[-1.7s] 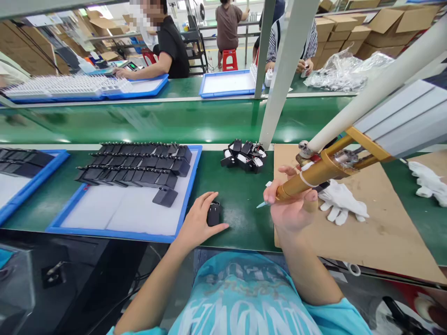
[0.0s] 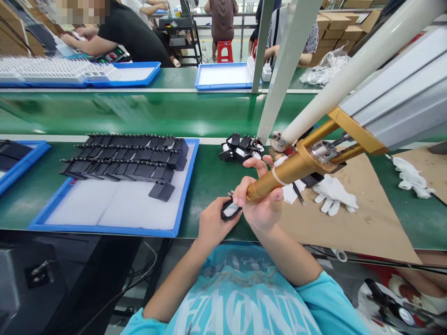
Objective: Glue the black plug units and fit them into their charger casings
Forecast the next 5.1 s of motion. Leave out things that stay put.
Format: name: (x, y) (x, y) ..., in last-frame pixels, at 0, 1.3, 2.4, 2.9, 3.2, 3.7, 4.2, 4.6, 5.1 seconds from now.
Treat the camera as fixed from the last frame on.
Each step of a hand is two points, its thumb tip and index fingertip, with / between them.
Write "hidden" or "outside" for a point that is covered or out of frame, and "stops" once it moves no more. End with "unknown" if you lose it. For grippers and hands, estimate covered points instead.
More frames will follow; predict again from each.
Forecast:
gold and silver glue dispenser: (325, 151) (340, 148) (342, 149) (341, 148) (342, 148) stops
black charger with plug unit: (230, 209) (220, 197) (222, 196) (222, 201) (224, 201) (226, 203) (221, 205) (207, 206) (158, 190)
black charger with plug unit: (162, 190) (162, 190) (162, 190) (162, 190) (162, 190) (162, 190) (162, 190) (162, 190) (171, 193)
left hand: (238, 211)/(232, 202) (223, 206)/(215, 187) (229, 195)/(230, 185) (224, 200)/(230, 187) (226, 203)/(233, 188) (229, 205)/(233, 198) (216, 191)/(221, 189) (198, 193)/(212, 189) (175, 195)/(171, 180)
right hand: (278, 188)/(266, 165) (303, 179)/(285, 168) (305, 180)/(290, 170) (306, 180)/(289, 171) (307, 179)/(291, 170) (308, 178)/(293, 169) (310, 179)/(291, 167) (306, 179)/(289, 166) (307, 182)/(289, 159)

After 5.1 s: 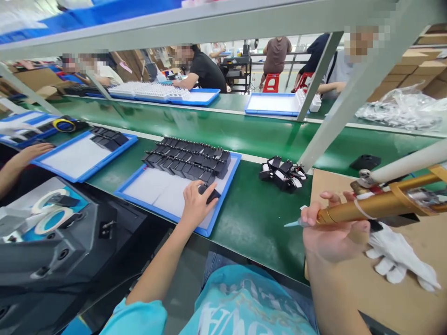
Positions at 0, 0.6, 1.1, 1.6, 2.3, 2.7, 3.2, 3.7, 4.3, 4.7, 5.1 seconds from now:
gold and silver glue dispenser: (426, 195) (368, 204) (391, 199) (428, 198) (432, 209) (431, 219) (446, 217) outside (399, 182) (391, 180) (393, 181)
black charger with plug unit: (204, 190) (144, 169) stops
black charger with plug unit: (212, 195) (150, 171) stops
black charger with plug unit: (365, 163) (365, 163) (365, 163) (365, 163) (319, 148) (308, 145) (291, 175) (264, 214) (253, 212) (258, 219) (257, 220)
left hand: (215, 198)/(215, 184) (156, 175)/(145, 159) (157, 171)/(139, 158) (227, 165)/(227, 145) (276, 159)/(279, 149) (301, 152)/(301, 146) (257, 183)/(259, 172) (250, 225)/(260, 199) (253, 219)/(248, 204) (258, 226)/(255, 211) (258, 226)/(256, 211)
right hand: (370, 222)/(346, 194) (362, 213)/(351, 205) (362, 211)/(344, 191) (383, 225)/(354, 199) (405, 238)/(372, 209) (402, 245)/(378, 212) (401, 246)/(382, 216) (383, 241)/(368, 215) (337, 205)/(316, 182) (330, 201)/(311, 184) (333, 204)/(315, 182)

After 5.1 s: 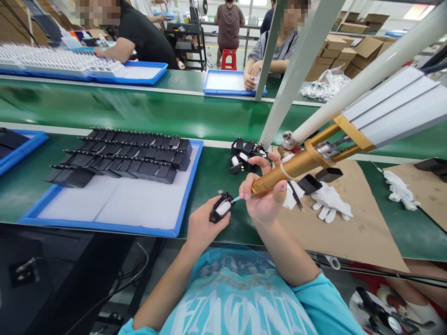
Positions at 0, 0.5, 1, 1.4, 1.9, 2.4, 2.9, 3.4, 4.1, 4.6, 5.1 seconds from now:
gold and silver glue dispenser: (327, 148) (327, 152) (330, 148) (333, 151) (332, 152) (337, 155) (337, 154) (339, 156) (341, 156) (325, 148) (325, 149)
black charger with plug unit: (221, 208) (228, 207) (220, 202) (224, 203) (228, 205) (170, 189) (164, 190) stops
black charger with plug unit: hidden hidden hidden hidden (249, 165) (249, 165) (249, 165) (236, 181) (235, 186) (229, 194) (234, 206)
left hand: (227, 212)/(223, 198) (234, 211)/(231, 196) (219, 201)/(222, 188) (227, 204)/(229, 196) (230, 204)/(234, 196) (175, 190)/(168, 174) (221, 166)/(238, 163) (225, 186)/(226, 180) (226, 186)/(219, 173) (226, 199)/(221, 188) (231, 209)/(226, 199)
right hand: (283, 179)/(269, 160) (276, 186)/(259, 173) (292, 181)/(277, 161) (293, 180)/(282, 161) (300, 179)/(285, 163) (310, 181)/(292, 171) (309, 183)/(296, 172) (311, 183)/(296, 172) (310, 185)/(296, 175) (292, 178)/(281, 165) (287, 178)/(273, 170)

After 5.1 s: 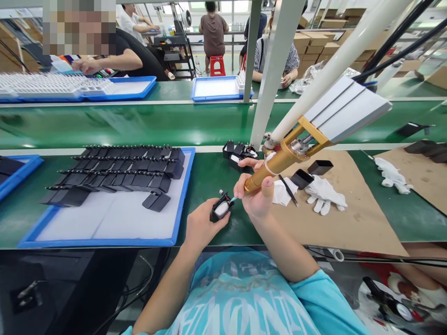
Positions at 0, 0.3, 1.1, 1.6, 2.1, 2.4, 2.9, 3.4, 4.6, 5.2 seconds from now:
gold and silver glue dispenser: (300, 144) (301, 142) (297, 141) (305, 145) (307, 144) (306, 144) (311, 146) (311, 145) (307, 148) (310, 149)
black charger with plug unit: (156, 201) (156, 201) (156, 201) (156, 201) (156, 201) (156, 201) (156, 201) (163, 201) (82, 195) (82, 195)
black charger with plug unit: (221, 208) (220, 207) (222, 205) (222, 202) (225, 210) (208, 206) (179, 201) (150, 196) (96, 196) (96, 196)
black charger with plug unit: hidden hidden hidden hidden hidden hidden (228, 148) (228, 148) (228, 148) (217, 208)
left hand: (226, 211)/(220, 203) (226, 211)/(221, 201) (227, 210)/(221, 200) (227, 204)/(229, 194) (231, 214)/(234, 207) (228, 209)/(237, 203) (211, 209)/(212, 199) (168, 205)/(170, 191) (221, 160)/(225, 138) (205, 215)/(224, 197)
right hand: (268, 176)/(256, 169) (268, 177)/(259, 166) (271, 177)/(256, 164) (281, 174)/(267, 165) (285, 172)/(272, 165) (284, 173)/(274, 166) (286, 174)/(274, 163) (285, 176)/(274, 161) (286, 177)/(276, 164) (285, 178)/(272, 170)

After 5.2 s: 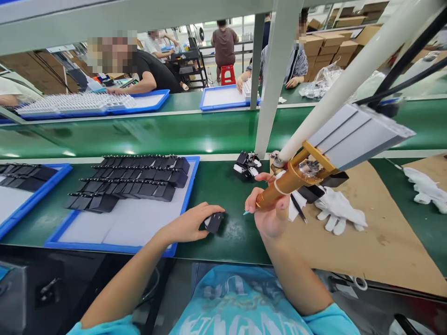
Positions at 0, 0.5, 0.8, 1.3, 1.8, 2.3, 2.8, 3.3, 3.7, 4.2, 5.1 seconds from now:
gold and silver glue dispenser: (310, 167) (307, 166) (305, 167) (307, 170) (294, 166) (296, 164) (312, 166) (317, 165) (321, 164) (323, 166) (320, 168)
black charger with plug unit: (214, 222) (218, 224) (219, 224) (220, 228) (225, 225) (226, 221) (226, 220) (235, 221) (225, 220) (192, 224) (112, 205)
left hand: (204, 227)/(225, 209) (213, 225)/(216, 213) (226, 229)/(220, 213) (227, 231)/(223, 216) (233, 227)/(230, 212) (231, 225)/(229, 211) (232, 219)/(235, 209) (239, 218)/(236, 210) (221, 203)/(226, 202) (188, 215)/(190, 201) (161, 161)/(156, 145)
right hand: (281, 198)/(269, 187) (276, 198)/(265, 179) (268, 201)/(258, 185) (264, 203)/(254, 191) (257, 205)/(246, 182) (270, 203)/(254, 182) (286, 197)/(267, 188) (293, 197)/(276, 186) (295, 196)/(283, 182) (293, 196)/(283, 180) (294, 198)/(281, 185)

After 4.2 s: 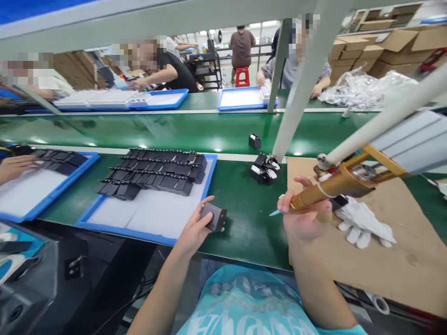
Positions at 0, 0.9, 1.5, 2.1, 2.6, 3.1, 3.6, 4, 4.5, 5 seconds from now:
gold and silver glue dispenser: (364, 171) (359, 174) (346, 179) (363, 174) (340, 177) (341, 178) (340, 172) (332, 172) (335, 167) (368, 138)
black charger with plug unit: (214, 218) (139, 193) stops
black charger with plug unit: (255, 141) (255, 141) (240, 137) (240, 216) (238, 223) (237, 227) (238, 224) (244, 225) (242, 215) (258, 204)
left hand: (209, 209)/(210, 196) (185, 156)/(183, 140) (235, 147)/(232, 142) (239, 224)/(237, 205) (241, 224)/(238, 214) (242, 229)/(238, 220) (241, 227)/(241, 215) (250, 228)/(247, 216) (245, 219)/(241, 207) (257, 210)/(256, 199)
right hand: (326, 200)/(314, 183) (327, 202)/(311, 188) (324, 205)/(312, 187) (322, 204)/(312, 189) (292, 209)/(282, 192) (291, 206)/(280, 193) (295, 205)/(284, 180) (289, 206)/(274, 183) (296, 204)/(284, 182) (307, 176)/(316, 163)

